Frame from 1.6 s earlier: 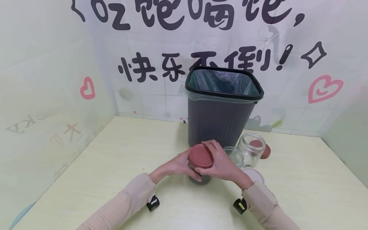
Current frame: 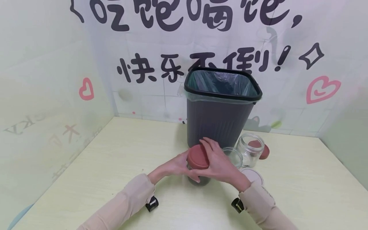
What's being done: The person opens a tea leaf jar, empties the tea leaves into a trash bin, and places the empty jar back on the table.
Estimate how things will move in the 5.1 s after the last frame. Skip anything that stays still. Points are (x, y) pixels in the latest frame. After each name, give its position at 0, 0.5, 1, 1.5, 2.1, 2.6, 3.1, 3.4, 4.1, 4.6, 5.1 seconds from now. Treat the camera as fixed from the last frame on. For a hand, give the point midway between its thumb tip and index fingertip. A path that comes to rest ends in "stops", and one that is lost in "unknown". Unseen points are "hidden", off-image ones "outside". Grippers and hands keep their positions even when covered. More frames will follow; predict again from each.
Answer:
clear tea leaf jar: (199, 174) (199, 174) (198, 175) (198, 172) (197, 167) (197, 167) (197, 167) (197, 166) (197, 165) (186, 159) (171, 128)
red round jar lid: (200, 157) (199, 156) (199, 157) (200, 154) (221, 161) (225, 187) (226, 190) (228, 189) stops
left hand: (197, 163) (197, 164) (196, 165) (196, 165) (194, 165) (191, 164) (190, 164) (190, 165) (191, 165) (182, 157) (167, 126)
right hand: (191, 155) (190, 157) (191, 157) (193, 155) (212, 162) (217, 188) (218, 190) (220, 190) (226, 180) (238, 145) (254, 104)

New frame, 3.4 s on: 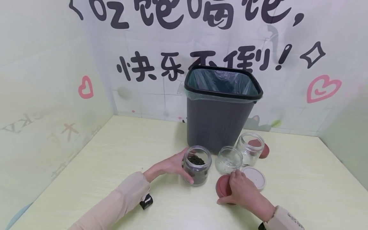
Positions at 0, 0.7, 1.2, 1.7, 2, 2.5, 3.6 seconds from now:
clear tea leaf jar: (197, 165) (197, 164) (186, 158) (171, 127) (166, 106) (166, 73) (196, 57)
left hand: (190, 164) (191, 164) (182, 156) (167, 125) (163, 104) (162, 74) (190, 54)
right hand: (220, 189) (226, 179) (238, 144) (255, 103) (253, 91) (246, 86) (244, 91)

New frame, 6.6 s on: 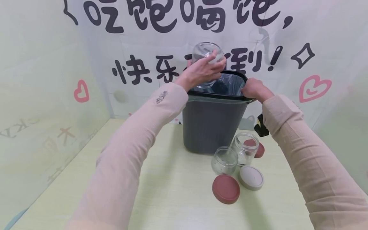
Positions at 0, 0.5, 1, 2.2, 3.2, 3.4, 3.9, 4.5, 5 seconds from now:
clear tea leaf jar: (207, 64) (204, 67) (203, 68) (207, 69) (204, 66) (201, 64) (195, 61) (182, 54) (159, 67)
left hand: (200, 64) (200, 67) (205, 70) (199, 72) (201, 67) (201, 67) (190, 60) (176, 57) (155, 68)

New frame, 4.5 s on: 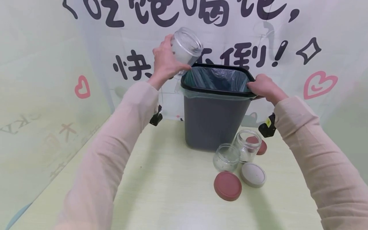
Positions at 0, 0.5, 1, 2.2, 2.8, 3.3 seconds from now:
clear tea leaf jar: (185, 49) (161, 63) (160, 105) (196, 157) (202, 156) hidden
left hand: (178, 52) (157, 63) (155, 105) (191, 155) (195, 156) unknown

